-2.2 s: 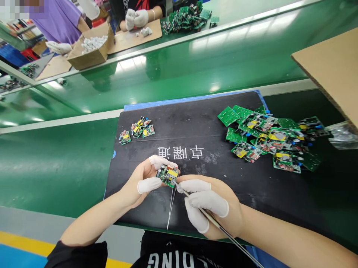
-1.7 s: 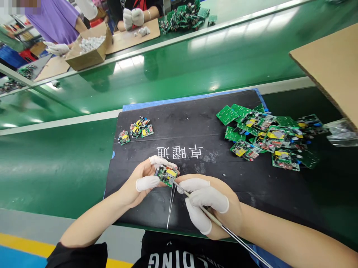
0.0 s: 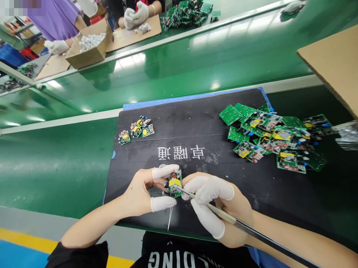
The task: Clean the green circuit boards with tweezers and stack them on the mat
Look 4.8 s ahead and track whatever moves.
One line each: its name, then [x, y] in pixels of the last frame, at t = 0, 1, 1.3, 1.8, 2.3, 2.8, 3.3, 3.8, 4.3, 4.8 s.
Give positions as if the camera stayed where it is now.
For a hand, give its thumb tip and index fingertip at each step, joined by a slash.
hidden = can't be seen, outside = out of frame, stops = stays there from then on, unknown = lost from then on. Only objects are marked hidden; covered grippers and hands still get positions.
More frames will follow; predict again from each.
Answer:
green circuit board with yellow transformer: [174, 183] [168, 170] [155, 160] [158, 165] [166, 177] [169, 180] [171, 182] [164, 174] [160, 171] [164, 175]
flat metal tool with taped grip: [241, 225] [226, 183] [221, 205] [227, 208] [255, 196] [248, 190] [239, 180] [235, 175] [217, 181] [238, 201]
left hand: [175, 203]/[178, 167] [172, 184]/[169, 158] [161, 170]/[158, 149] [156, 174]/[159, 150] [162, 185]/[172, 161] [163, 187]/[177, 164] [164, 188]/[178, 165] [158, 182]/[169, 159] [156, 179]/[161, 158] [161, 184]/[164, 167]
right hand: [192, 201]/[201, 206] [191, 182]/[200, 182] [182, 177]/[182, 185] [181, 183]/[178, 191] [189, 183]/[196, 189] [189, 183]/[195, 190] [191, 185]/[197, 190] [190, 178]/[195, 183] [180, 176]/[180, 182] [184, 185]/[186, 191]

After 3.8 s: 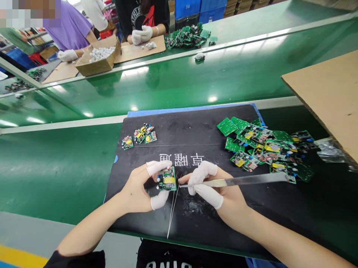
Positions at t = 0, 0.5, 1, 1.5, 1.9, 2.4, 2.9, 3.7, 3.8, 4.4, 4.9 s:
green circuit board with yellow transformer: [167, 179] [162, 176] [166, 181] [167, 181] [167, 183] [169, 185] [169, 184] [171, 183] [170, 182] [172, 188] [171, 186]
flat metal tool with taped grip: [232, 182] [216, 188] [235, 206] [236, 221] [239, 201] [235, 195] [227, 186] [228, 183] [233, 190] [240, 227] [247, 220]
left hand: [161, 187]/[173, 164] [158, 184]/[165, 163] [163, 189]/[166, 173] [166, 189]/[166, 174] [165, 190]/[167, 175] [165, 191]/[168, 174] [166, 190]/[167, 171] [172, 192]/[168, 171] [172, 192]/[168, 171] [179, 202]/[169, 176] [174, 192]/[173, 172]
right hand: [192, 183]/[196, 188] [181, 182]/[182, 188] [185, 190]/[187, 196] [189, 195]/[184, 197] [188, 188]/[191, 194] [188, 187]/[192, 192] [187, 185]/[193, 190] [188, 182]/[194, 188] [188, 184]/[194, 190] [186, 209]/[190, 206] [192, 196]/[189, 200]

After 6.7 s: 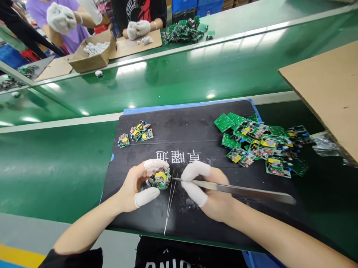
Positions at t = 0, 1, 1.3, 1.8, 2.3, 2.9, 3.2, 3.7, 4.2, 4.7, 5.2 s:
green circuit board with yellow transformer: [160, 177] [165, 180] [165, 180] [165, 181] [166, 181] [161, 177] [157, 176] [162, 176] [161, 174] [169, 192] [168, 193]
flat metal tool with taped grip: [230, 189] [234, 221] [238, 217] [243, 215] [243, 215] [216, 200] [191, 172] [187, 165] stops
long steel tweezers: [169, 203] [169, 203] [169, 203] [169, 203] [169, 203] [169, 203] [169, 203] [169, 203] [180, 229] [221, 222] [216, 221]
left hand: [161, 191]/[166, 166] [165, 185]/[166, 166] [165, 184]/[167, 166] [166, 185]/[165, 167] [167, 186]/[165, 168] [163, 188]/[163, 164] [162, 186]/[163, 167] [163, 187]/[165, 163] [161, 181]/[162, 158] [168, 207]/[171, 178] [168, 208]/[172, 177]
right hand: [184, 179]/[186, 186] [184, 203]/[185, 201] [185, 186]/[175, 187] [189, 192]/[193, 202] [189, 192]/[191, 201] [191, 165]/[181, 168] [192, 158]/[181, 155] [175, 186]/[172, 187] [177, 200]/[179, 206] [202, 210]/[192, 215] [194, 210]/[188, 211]

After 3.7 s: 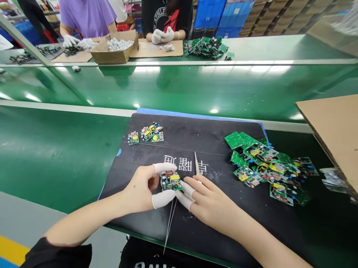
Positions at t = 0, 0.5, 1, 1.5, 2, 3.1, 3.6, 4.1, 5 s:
green circuit board with yellow transformer: [171, 181] [170, 178] [177, 198] [176, 199] [176, 199] [176, 197] [176, 195] [174, 192] [167, 179]
long steel tweezers: [170, 219] [185, 238] [241, 238] [233, 236] [234, 237] [222, 234] [225, 235] [212, 234] [190, 239]
left hand: [172, 191]/[175, 168] [169, 185]/[173, 162] [175, 213]/[180, 184] [175, 214]/[181, 184] [178, 214]/[181, 183] [177, 209]/[180, 185] [176, 208]/[179, 183] [177, 206]/[178, 182] [169, 185]/[167, 162]
right hand: [184, 193]/[178, 193] [186, 208]/[183, 214] [214, 223]/[213, 226] [206, 221]/[208, 222] [203, 219]/[205, 222] [199, 217]/[195, 220] [202, 220]/[196, 222] [192, 231]/[180, 218] [181, 205]/[174, 209]

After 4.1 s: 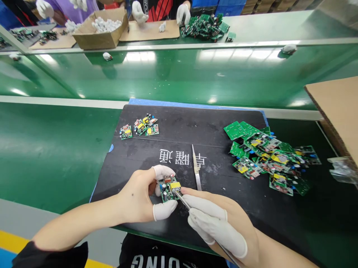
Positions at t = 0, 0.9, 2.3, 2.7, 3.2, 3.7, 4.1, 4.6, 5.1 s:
green circuit board with yellow transformer: [170, 188] [162, 175] [168, 187] stops
long steel tweezers: [210, 231] [187, 237] [213, 235] [220, 235] [232, 230] [234, 233] [227, 235] [225, 234] [234, 226]
left hand: [172, 203]/[174, 178] [163, 181]/[161, 157] [167, 194]/[175, 171] [166, 194]/[173, 173] [165, 193]/[174, 173] [166, 194]/[174, 174] [166, 195]/[173, 174] [166, 196]/[174, 173] [166, 197]/[173, 176]
right hand: [189, 228]/[176, 216] [177, 202]/[170, 205] [191, 212]/[180, 213] [196, 212]/[186, 213] [195, 209]/[188, 206] [194, 209]/[186, 207] [195, 209]/[184, 210] [191, 207]/[180, 206] [192, 205]/[183, 204]

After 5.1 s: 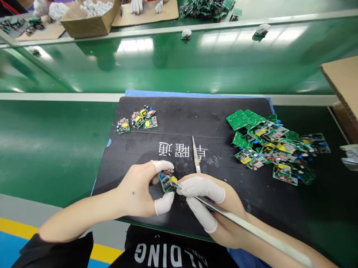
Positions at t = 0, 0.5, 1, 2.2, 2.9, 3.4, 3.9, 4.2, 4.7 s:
long steel tweezers: [235, 219] [235, 229] [239, 226] [241, 224] [241, 226] [245, 225] [245, 224] [244, 222] [243, 221]

